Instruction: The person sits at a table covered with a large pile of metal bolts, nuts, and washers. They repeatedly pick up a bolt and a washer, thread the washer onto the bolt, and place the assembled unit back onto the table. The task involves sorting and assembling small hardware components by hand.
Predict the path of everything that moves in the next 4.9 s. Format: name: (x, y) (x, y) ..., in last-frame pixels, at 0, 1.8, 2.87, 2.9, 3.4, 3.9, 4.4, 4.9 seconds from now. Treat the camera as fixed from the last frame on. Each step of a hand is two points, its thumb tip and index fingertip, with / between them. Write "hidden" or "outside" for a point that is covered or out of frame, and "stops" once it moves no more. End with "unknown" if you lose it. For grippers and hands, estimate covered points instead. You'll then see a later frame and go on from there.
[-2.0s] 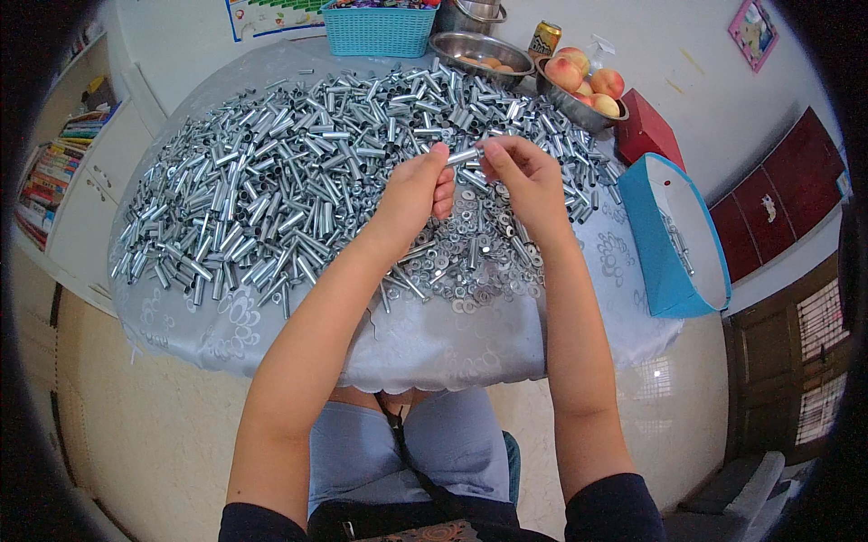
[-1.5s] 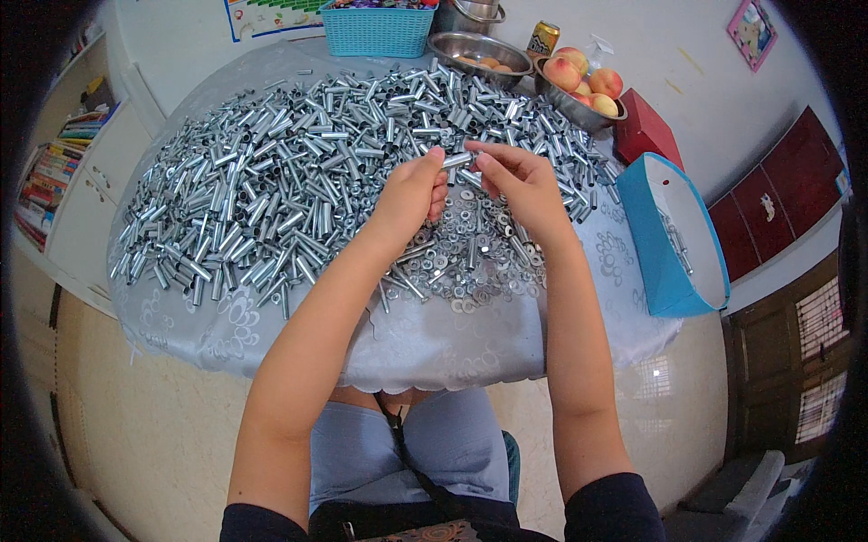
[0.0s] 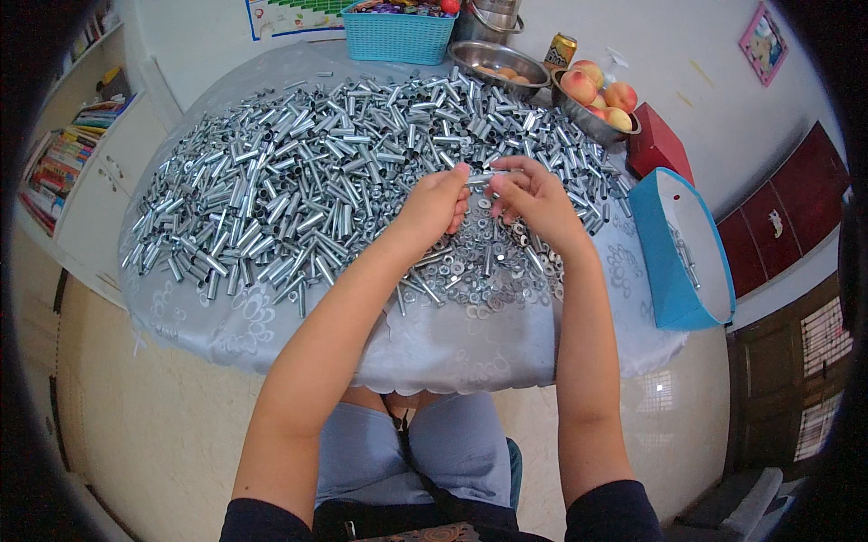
assembled silver sleeve bolt: (479, 178) (485, 174) (493, 189) (494, 189) (472, 177) (651, 169) hidden hidden
left hand: (466, 164)/(458, 198) (469, 157)/(460, 194) (475, 163)/(463, 182) (476, 163)/(464, 183) (454, 150)/(449, 185) (463, 156)/(455, 192) (437, 183)/(436, 174) (438, 202)/(435, 197)
right hand: (501, 176)/(492, 182) (493, 178)/(507, 199) (498, 165)/(505, 214) (497, 167)/(499, 215) (485, 169)/(486, 208) (654, 170)/(631, 164) (573, 153)/(562, 152) (485, 201)/(487, 185)

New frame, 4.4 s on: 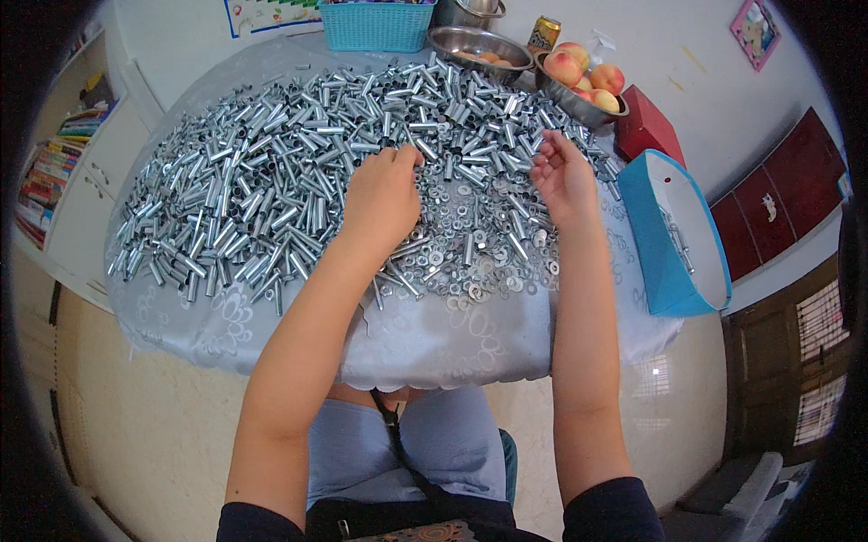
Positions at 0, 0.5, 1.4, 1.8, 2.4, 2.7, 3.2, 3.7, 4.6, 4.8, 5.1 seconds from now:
thin silver bolt: hidden hidden (481, 162) (488, 161) (499, 160) (492, 166) (492, 163) (497, 164) (507, 161) (499, 164) (491, 169)
flat silver washer: hidden hidden hidden hidden hidden hidden hidden (411, 164) (377, 163) (375, 164) hidden
left hand: (413, 171)/(413, 162) (416, 190)/(413, 186) (415, 188)/(412, 189) (418, 187)/(413, 186) (415, 198)/(419, 185) (416, 201)/(430, 183) (417, 194)/(427, 176) (409, 159)/(408, 143) (373, 155)/(371, 139) (374, 146)/(380, 138) (418, 187)/(420, 177)
right hand: (556, 135)/(545, 135) (466, 187)/(467, 172) (487, 152)/(474, 140) (445, 181)/(462, 164) (466, 155)/(486, 155) (458, 166)/(485, 159) (460, 164)/(487, 158) (463, 161)/(489, 155) (471, 155)/(493, 152) (463, 162)/(487, 153) (455, 171)/(483, 160)

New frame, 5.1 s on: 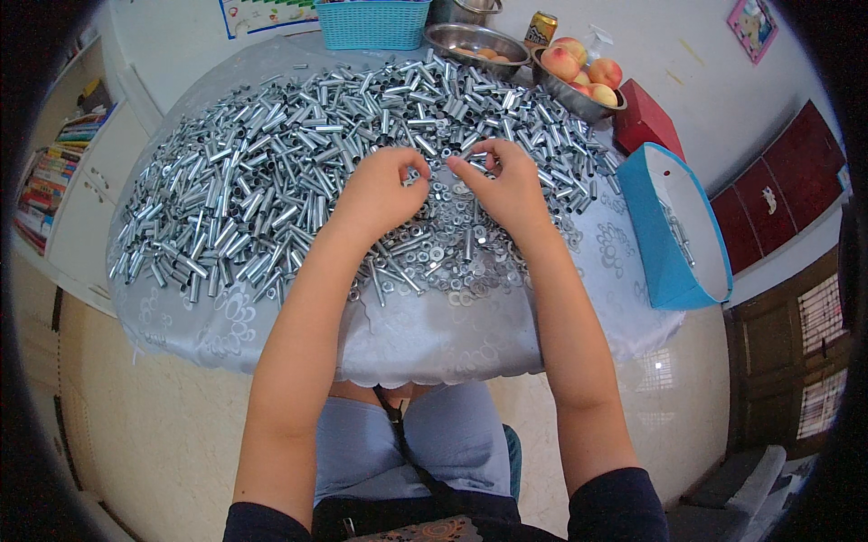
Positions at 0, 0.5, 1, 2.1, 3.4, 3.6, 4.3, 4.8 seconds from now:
thin silver bolt: (490, 164) (492, 165) (496, 161) (484, 162) (486, 166) (486, 169) (482, 174) (478, 177)
silver metal sleeve tube: hidden hidden hidden hidden (424, 154) (423, 153) (400, 152) (392, 158)
small silver hex nut: hidden hidden hidden hidden hidden hidden (438, 209) (441, 173)
left hand: (417, 183)/(419, 173) (442, 222)/(443, 211) (440, 197)/(435, 188) (406, 140)/(405, 156) (418, 141)/(434, 161) (416, 140)/(431, 159) (399, 135)/(417, 150) (389, 146)/(407, 153)
right hand: (454, 166)/(481, 155) (454, 167)/(480, 157) (459, 164)/(485, 154) (446, 170)/(470, 152) (464, 167)/(455, 157) (463, 172)/(455, 162) (440, 220)/(442, 206) (442, 192)/(444, 176)

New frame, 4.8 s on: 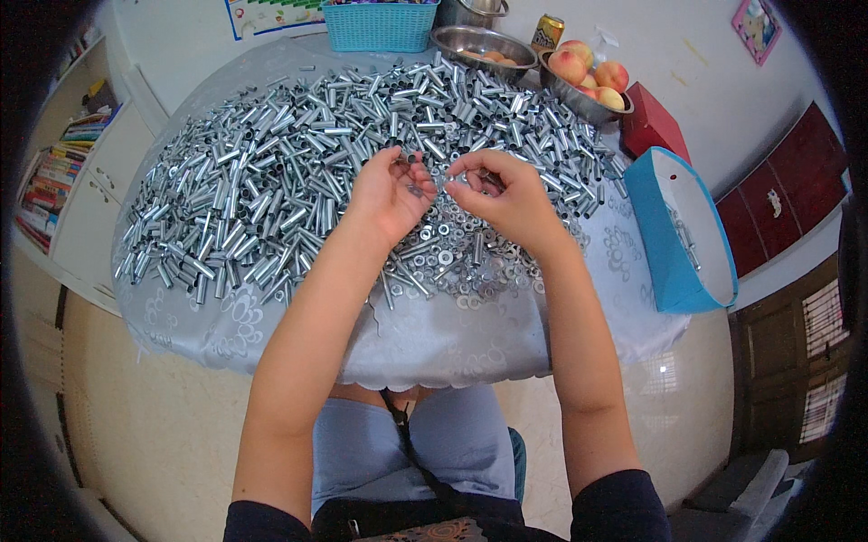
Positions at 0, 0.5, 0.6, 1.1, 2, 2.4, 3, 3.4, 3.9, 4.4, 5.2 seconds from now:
thin silver bolt: (488, 182) (485, 176) (495, 167) (497, 167) (491, 167) (475, 159) (455, 160) (463, 152) (465, 167) (466, 183) hidden
silver metal sleeve tube: (401, 161) (422, 173) (428, 171) (474, 185) (475, 189) (469, 162) (452, 160) (461, 153) (463, 168) (466, 183) hidden
flat silver washer: (414, 188) hidden hidden hidden hidden hidden hidden hidden (430, 190) (427, 187) (446, 170)
small silver hex nut: (452, 178) (424, 198) (423, 195) hidden hidden hidden hidden (424, 192) (418, 184) (414, 181) (420, 189)
left hand: (399, 150)/(416, 157) (424, 159)/(435, 168) (434, 157)/(443, 169) (475, 169)/(475, 192) (489, 193)/(472, 195) (472, 167)/(465, 184) (435, 140)/(443, 157) (430, 143)/(455, 164) (415, 140)/(445, 151) (407, 140)/(437, 143) (424, 151)/(448, 157)
right hand: (452, 197)/(454, 180) (456, 171)/(451, 154) (491, 150)/(470, 135) (515, 128)/(508, 116) (510, 131)/(504, 122) (494, 139)/(471, 133) (457, 172)/(463, 150) (484, 146)/(485, 141) (494, 142)/(486, 151) (442, 193)/(441, 164) (459, 168)/(457, 161)

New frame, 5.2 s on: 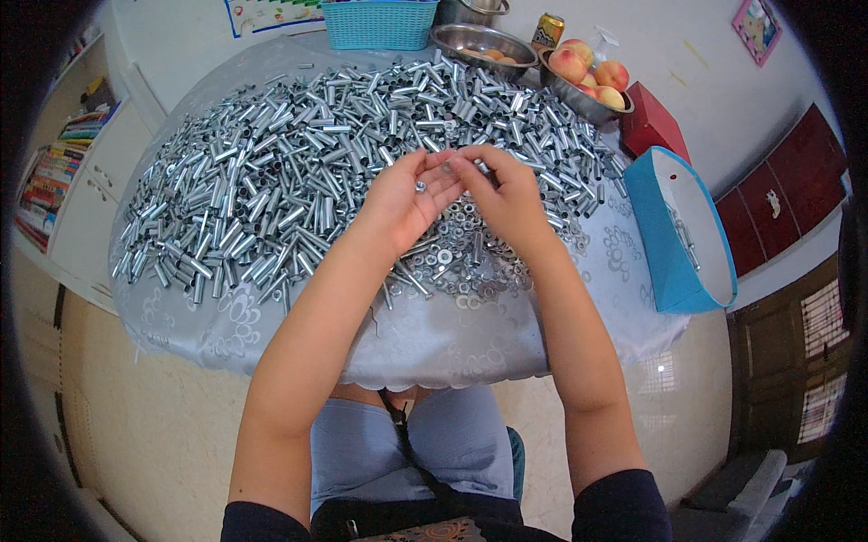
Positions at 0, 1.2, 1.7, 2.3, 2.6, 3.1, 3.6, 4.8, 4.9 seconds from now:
flat silver washer: (446, 168) (460, 153) (445, 146) (451, 146) (454, 147) hidden hidden hidden hidden
left hand: (425, 149)/(449, 155) (458, 159)/(457, 167) (445, 150)/(443, 153) (447, 146)/(441, 146) (448, 150)/(443, 145) (451, 154)/(448, 142) (448, 155)/(446, 144) (455, 151)/(453, 145) (457, 154)/(456, 147)
right hand: (460, 166)/(458, 159) (468, 153)/(464, 159) (472, 153)/(469, 138) (466, 152)/(462, 148) (467, 153)/(463, 149) (467, 156)/(451, 142) (466, 155)/(453, 145) (480, 142)/(464, 148) (482, 142)/(462, 148)

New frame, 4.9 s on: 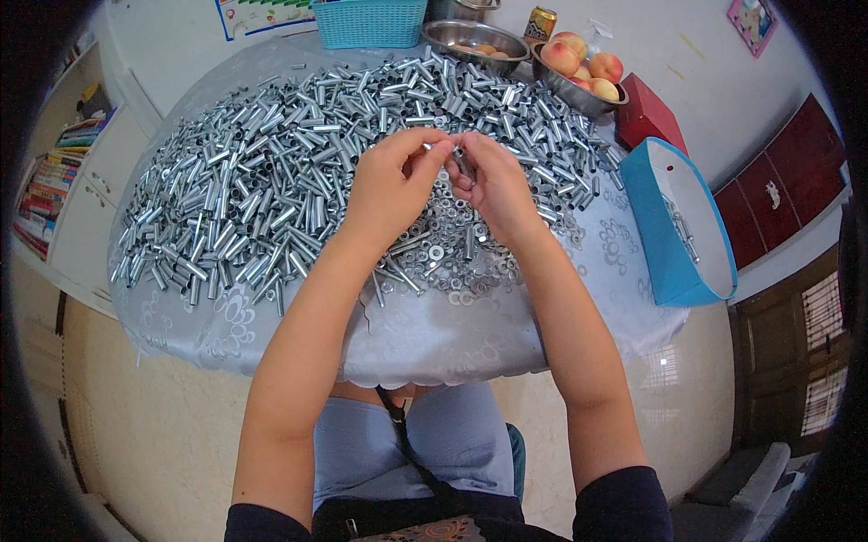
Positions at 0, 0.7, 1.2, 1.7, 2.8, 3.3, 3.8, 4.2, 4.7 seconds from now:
thin silver bolt: (456, 152) (450, 160) (430, 156) (431, 148) (414, 176) (415, 172) (459, 133) (474, 124) (474, 127)
silver metal sleeve tube: (461, 163) (452, 162) (431, 160) (434, 152) (418, 177) (416, 174) (459, 136) (474, 126) (474, 128)
small silver hex nut: hidden hidden hidden (421, 136) (400, 172) (407, 164) (460, 116) hidden hidden
left hand: (444, 149)/(444, 143) (433, 141)/(431, 140) (427, 132)/(426, 133) (398, 127)/(424, 124) (389, 122)/(420, 132) (396, 109)/(423, 102) (433, 136)/(437, 130) (463, 159)/(458, 161) (459, 155)/(451, 158)
right hand: (470, 137)/(450, 144) (468, 141)/(447, 143) (444, 162)/(428, 156) (449, 156)/(432, 150) (431, 183)/(422, 179) (426, 177)/(412, 172) (470, 139)/(448, 130) (487, 129)/(465, 118) (484, 128)/(466, 117)

